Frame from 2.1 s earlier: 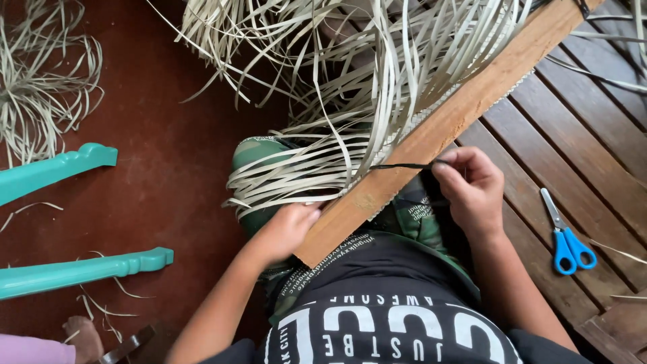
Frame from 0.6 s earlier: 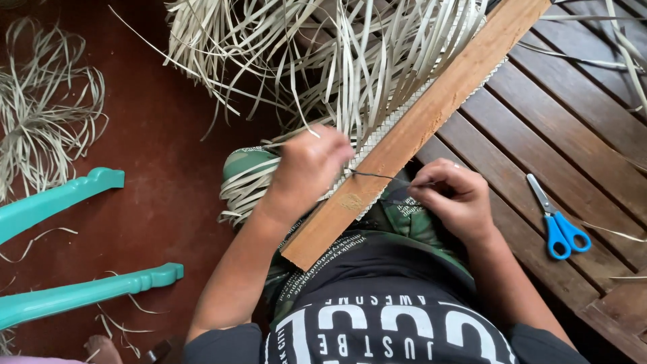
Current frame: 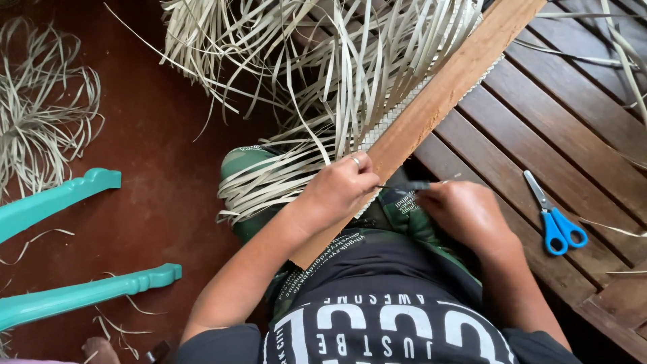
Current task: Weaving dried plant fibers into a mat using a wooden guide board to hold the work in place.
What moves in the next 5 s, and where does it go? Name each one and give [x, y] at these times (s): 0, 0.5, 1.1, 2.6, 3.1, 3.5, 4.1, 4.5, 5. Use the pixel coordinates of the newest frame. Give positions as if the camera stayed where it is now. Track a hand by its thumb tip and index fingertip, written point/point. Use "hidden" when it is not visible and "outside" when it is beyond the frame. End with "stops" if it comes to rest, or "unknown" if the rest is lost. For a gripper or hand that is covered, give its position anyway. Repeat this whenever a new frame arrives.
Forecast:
wooden guide board: [422, 116] [425, 115] [427, 115] [430, 113] [430, 115] [430, 116] [435, 113] stops
woven mat with loose fibers: [384, 106] [387, 102] [390, 101] [392, 100] [393, 101] [393, 102] [398, 99] stops
black tie strip: [392, 186] [362, 147] [359, 147] [382, 190] [379, 172] [368, 185] stops
left hand: [374, 185]/[373, 185] [369, 164]/[369, 158] [366, 158]/[369, 152] [371, 177]/[376, 186] [385, 187]/[379, 188] [389, 184]/[390, 184] [387, 177]/[389, 178] stops
right hand: [424, 206]/[428, 202] [391, 204]/[386, 196] [383, 194]/[386, 200] [410, 199]/[410, 204] [395, 156]/[382, 156] [423, 168]/[413, 167] [416, 167]/[410, 170] [415, 172]/[409, 172] [419, 167]/[410, 170]

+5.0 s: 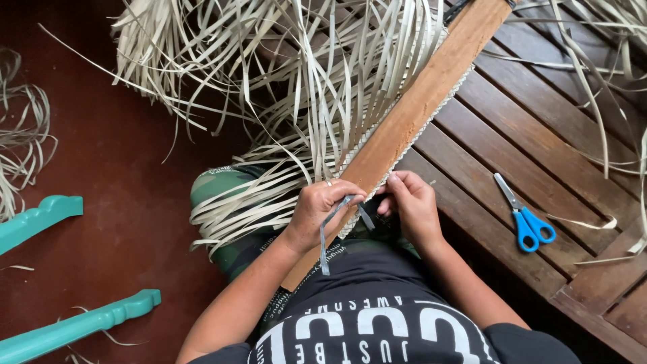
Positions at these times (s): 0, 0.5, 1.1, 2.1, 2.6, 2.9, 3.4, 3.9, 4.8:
black tie strip: [346, 200] [347, 198] [344, 199] [342, 196] [351, 195] [358, 199] [339, 188] [330, 194] [354, 195]
left hand: [363, 193]/[366, 196] [362, 192]/[365, 194] [360, 193]/[363, 194] [360, 190]/[362, 190] [363, 188]/[364, 185] [359, 186]/[361, 183] [336, 178]/[340, 182] [342, 185]/[343, 183] [341, 190]/[340, 196]
right hand: [394, 177]/[386, 179] [391, 179]/[385, 183] [389, 132]/[383, 127] [376, 111]/[383, 102] [368, 211]/[369, 198] [369, 217]/[365, 218] [364, 191]/[361, 186] [345, 212]/[340, 213] [359, 175]/[359, 166]

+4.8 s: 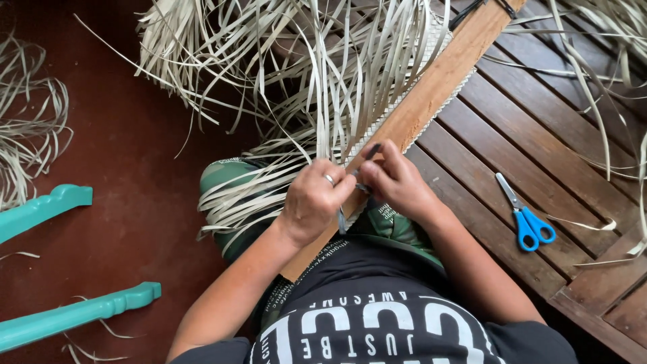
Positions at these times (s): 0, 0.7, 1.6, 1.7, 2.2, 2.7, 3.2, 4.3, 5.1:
black tie strip: [360, 185] [353, 186] [350, 190] [349, 190] [355, 190] [341, 195] [332, 187] [341, 193] [355, 176]
left hand: [349, 178]/[347, 184] [346, 181]/[348, 183] [323, 168]/[306, 172] [334, 178]/[316, 186] [340, 176]/[331, 175] [346, 173]/[357, 182] [330, 164]/[346, 167] [327, 186]/[324, 190] [346, 183]/[345, 185]
right hand: [366, 166]/[365, 158] [346, 193]/[348, 191] [367, 207]/[375, 214] [367, 203]/[376, 214] [381, 198]/[384, 210] [342, 211]/[339, 200] [338, 206]/[330, 201] [351, 209]/[344, 210] [354, 179]/[350, 173]

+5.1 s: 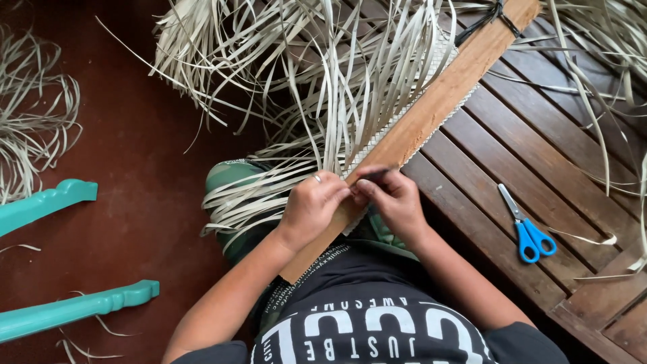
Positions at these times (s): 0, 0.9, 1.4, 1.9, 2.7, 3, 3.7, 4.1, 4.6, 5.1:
black tie strip: [359, 182] [347, 181] [349, 186] [347, 189] stops
left hand: [350, 189]/[349, 191] [343, 185]/[339, 188] [348, 191]/[348, 181] [347, 194]/[348, 191] [335, 185]/[340, 182] [327, 172]/[325, 170] [338, 233]/[319, 220] [334, 259]/[315, 219] [325, 251]/[313, 216] [309, 253]/[300, 220]
right hand: [358, 185]/[355, 179] [347, 193]/[346, 190] [351, 191]/[352, 189] [354, 189]/[353, 188] [353, 189]/[354, 191] [354, 192]/[355, 194] [373, 205]/[369, 208] [375, 208]/[374, 207] [373, 204]/[376, 205] [375, 201]/[376, 208]

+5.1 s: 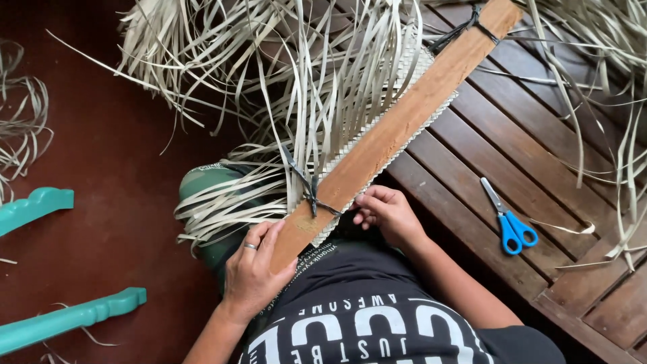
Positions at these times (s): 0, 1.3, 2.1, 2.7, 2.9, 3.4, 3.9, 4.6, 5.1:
left hand: [292, 255]/[281, 222] [299, 262]/[284, 219] [345, 122]/[353, 122] [357, 122]/[350, 126] [352, 115]/[349, 122] [351, 112]/[349, 118] [350, 111]/[349, 118] [344, 125]/[341, 129] [337, 128]/[329, 124]
right hand: [357, 199]/[359, 205] [365, 191]/[370, 192] [365, 189]/[367, 192] stops

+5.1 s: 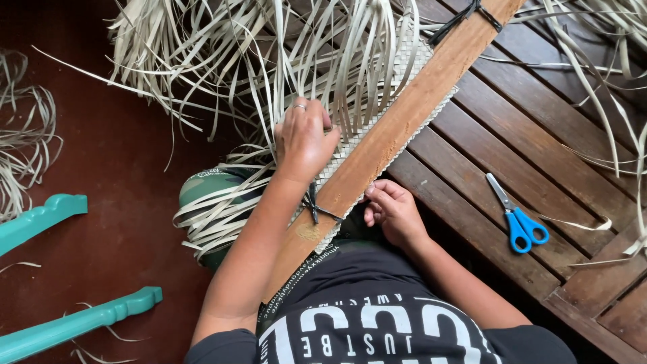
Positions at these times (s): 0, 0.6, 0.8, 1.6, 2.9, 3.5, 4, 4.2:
left hand: [332, 131]/[324, 128] [346, 137]/[341, 137] [346, 133]/[340, 135] [347, 133]/[341, 134] [348, 139]/[344, 141] [350, 140]/[348, 130] [354, 136]/[351, 134] [355, 135]/[353, 134]
right hand: [368, 189]/[365, 190] [367, 189]/[365, 191] [367, 189]/[365, 190] [365, 194]/[365, 194] [362, 204]/[364, 205] [370, 194]/[369, 196] [368, 197]/[367, 195] [369, 199]/[367, 196]

